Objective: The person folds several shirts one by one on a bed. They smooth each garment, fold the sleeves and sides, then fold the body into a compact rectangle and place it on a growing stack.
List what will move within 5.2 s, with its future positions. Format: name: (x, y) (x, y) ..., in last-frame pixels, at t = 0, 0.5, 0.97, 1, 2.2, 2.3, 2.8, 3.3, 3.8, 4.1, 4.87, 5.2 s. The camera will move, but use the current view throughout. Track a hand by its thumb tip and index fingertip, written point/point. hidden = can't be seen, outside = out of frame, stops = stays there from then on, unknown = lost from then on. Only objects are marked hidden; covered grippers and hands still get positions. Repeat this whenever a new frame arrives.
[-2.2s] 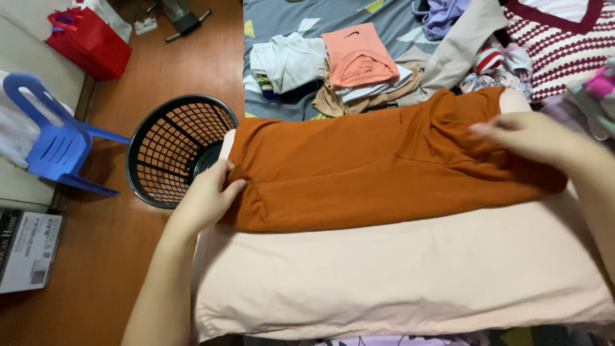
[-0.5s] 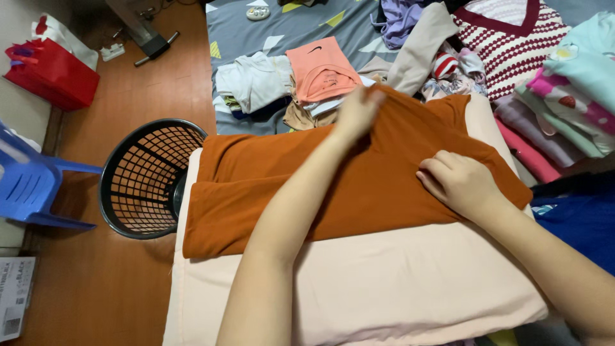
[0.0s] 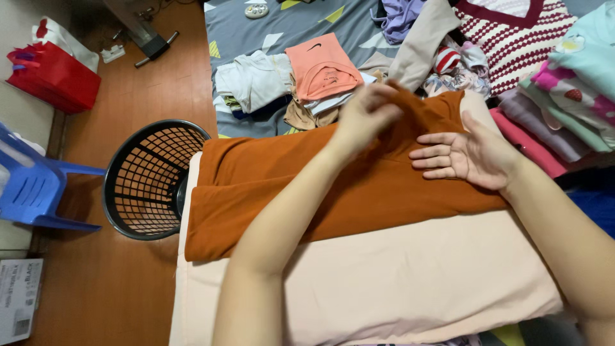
rust-orange shirt: (360, 183) (353, 177) (346, 176) (347, 177) (353, 173) (351, 175) (345, 184) (338, 172) (350, 183) (360, 189) (354, 182) (362, 188)
left hand: (395, 121)/(396, 111) (394, 202)/(394, 192) (403, 210)/(399, 165) (400, 212)/(394, 165) (245, 138)/(220, 137) (244, 149)/(224, 151) (235, 149)/(226, 148) (204, 133)/(198, 124) (158, 206)/(157, 193) (188, 201)/(188, 197) (238, 185)/(219, 163) (368, 169)/(343, 131)
right hand: (457, 118)/(425, 143) (447, 147)/(440, 139) (415, 171)/(417, 138) (408, 179)/(408, 142) (402, 89)/(425, 81) (401, 99)/(421, 95) (407, 98)/(415, 98) (418, 56)/(418, 47) (494, 115)/(490, 102) (486, 123)/(481, 115) (394, 120)/(410, 107) (363, 159)/(366, 128)

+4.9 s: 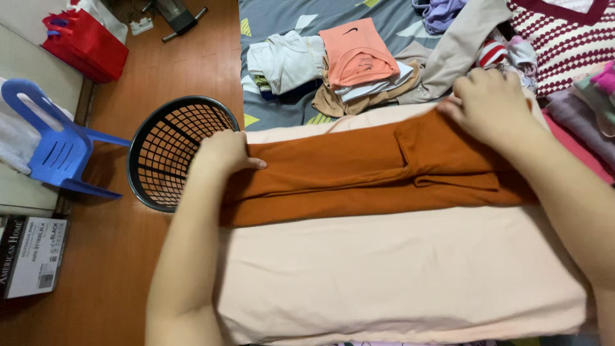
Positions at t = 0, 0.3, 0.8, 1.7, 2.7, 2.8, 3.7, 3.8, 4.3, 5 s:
rust-orange shirt: (384, 171) (391, 178) (387, 175) (425, 166) (451, 159) (463, 156) (437, 52) (431, 27) (387, 181) (382, 174)
left hand: (267, 164)/(249, 140) (404, 159)/(382, 117) (250, 170)/(224, 154) (392, 133)/(373, 80) (386, 136)/(364, 121) (392, 142)/(363, 119) unknown
right hand: (437, 110)/(456, 97) (397, 149)/(405, 116) (394, 155)/(413, 112) (478, 103)/(433, 114) (472, 147)/(500, 92) (430, 163)/(431, 120) (437, 127)/(409, 130) (449, 111)/(405, 125) (412, 146)/(393, 139) (404, 162)/(387, 148)

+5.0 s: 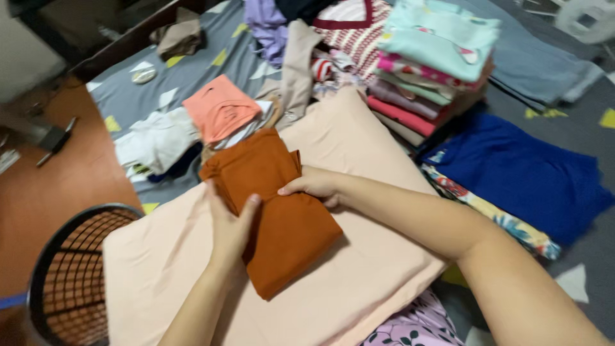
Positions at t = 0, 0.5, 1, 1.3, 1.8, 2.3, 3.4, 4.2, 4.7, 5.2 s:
rust-orange shirt: (271, 210) (510, 144) (522, 157) (387, 220) (387, 220) (387, 220) (387, 220) (387, 220) (387, 220) hidden
coral Nike T-shirt: (221, 109) (221, 109) (221, 109) (221, 109) (221, 109) (186, 105) (9, 197) (190, 226) (128, 207) (129, 196)
left hand: (257, 200)/(223, 178) (433, 168)/(424, 132) (403, 150)/(396, 115) (251, 146)/(237, 129) (241, 175)/(227, 174) (243, 172)/(234, 172) (50, 204)/(56, 191) (185, 230)/(152, 220) (97, 211)/(62, 194) (4, 229)/outside
right hand: (281, 192)/(268, 185) (506, 157)/(497, 133) (534, 154)/(607, 135) (410, 90)/(438, 51) (247, 149)/(243, 133) (255, 132)/(257, 125) (252, 74)/(237, 65) (264, 205)/(254, 172) (302, 76)/(294, 64) (222, 79)/(189, 28)

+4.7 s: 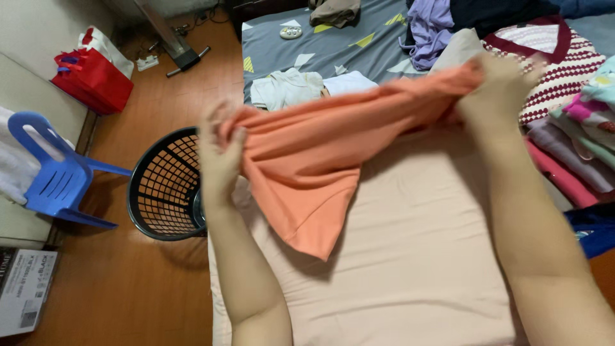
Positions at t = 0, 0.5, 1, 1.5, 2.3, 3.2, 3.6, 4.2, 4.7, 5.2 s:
coral Nike T-shirt: (332, 144) (354, 134) (365, 184) (359, 147) (405, 94) (367, 71) (376, 217) (364, 210) stops
left hand: (247, 131)/(231, 105) (183, 114)/(169, 102) (334, 191)/(335, 169) (270, 171)/(271, 166) (194, 63)/(198, 56) (191, 32)/(188, 19) (243, 192)/(251, 154) (237, 144)/(233, 143) (300, 133)/(284, 113) (318, 179)/(301, 162)
right hand: (473, 86)/(472, 70) (405, 58)/outside (398, 227)/(367, 166) (467, 108)/(454, 98) (467, 18)/(455, 17) (537, 4)/outside (507, 37)/(473, 42) (461, 88)/(468, 86) (384, 147)/(382, 137) (387, 156)/(396, 145)

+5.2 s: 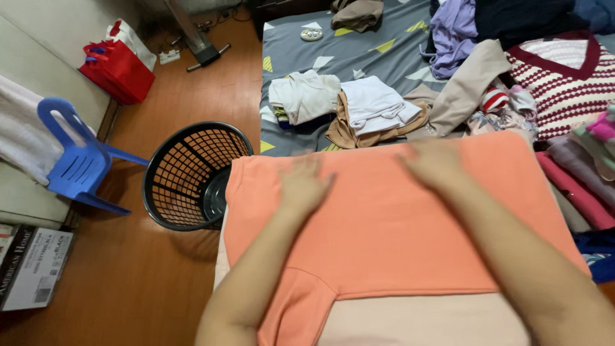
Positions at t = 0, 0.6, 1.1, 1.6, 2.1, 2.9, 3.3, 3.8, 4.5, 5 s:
coral Nike T-shirt: (384, 221) (384, 221) (384, 221) (384, 221) (384, 221) (384, 221) (384, 221) (384, 221) (387, 210) (378, 173)
left hand: (329, 177)/(313, 158) (351, 221)/(341, 185) (363, 219)/(345, 182) (303, 183)/(269, 159) (304, 227)/(282, 190) (303, 197)/(278, 168) (336, 191)/(321, 165) (372, 316)/(360, 247) (236, 273)/(245, 265) (240, 189)/(245, 194)
right hand: (402, 157)/(412, 145) (385, 195)/(381, 164) (386, 197)/(384, 170) (450, 156)/(470, 141) (440, 200)/(449, 161) (441, 202)/(450, 166) (412, 196)/(415, 161) (396, 303)/(372, 234) (548, 196)/(525, 194) (515, 163)/(509, 159)

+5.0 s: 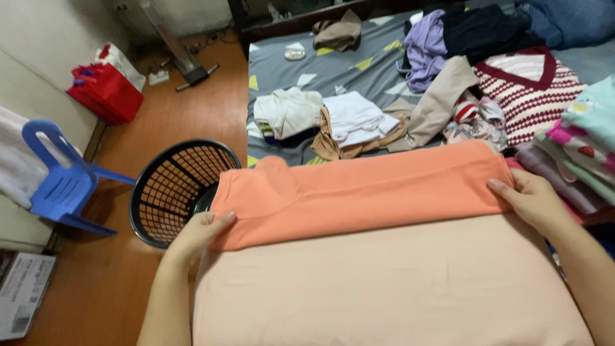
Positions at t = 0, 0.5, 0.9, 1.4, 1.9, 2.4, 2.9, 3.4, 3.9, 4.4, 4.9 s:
coral Nike T-shirt: (363, 195) (369, 206) (364, 214) (367, 199) (364, 202) (375, 188) (364, 196) (360, 133) (361, 132) (368, 224) (366, 220)
left hand: (231, 213)/(237, 218) (191, 264)/(204, 254) (248, 248)/(230, 255) (242, 179)/(240, 178) (231, 225)/(216, 213) (241, 165)/(232, 152) (318, 233)/(313, 207) (215, 137)/(218, 138) (170, 158)/(182, 141) (274, 213)/(253, 185) (259, 167)/(252, 168)
right hand: (494, 182)/(488, 178) (514, 169)/(507, 160) (501, 180)/(502, 184) (494, 171)/(501, 173) (494, 179)/(513, 187) (499, 152)/(514, 160) (427, 230)/(413, 199) (505, 102)/(487, 94) (517, 147)/(511, 120) (456, 223)/(450, 192) (450, 197)/(473, 192)

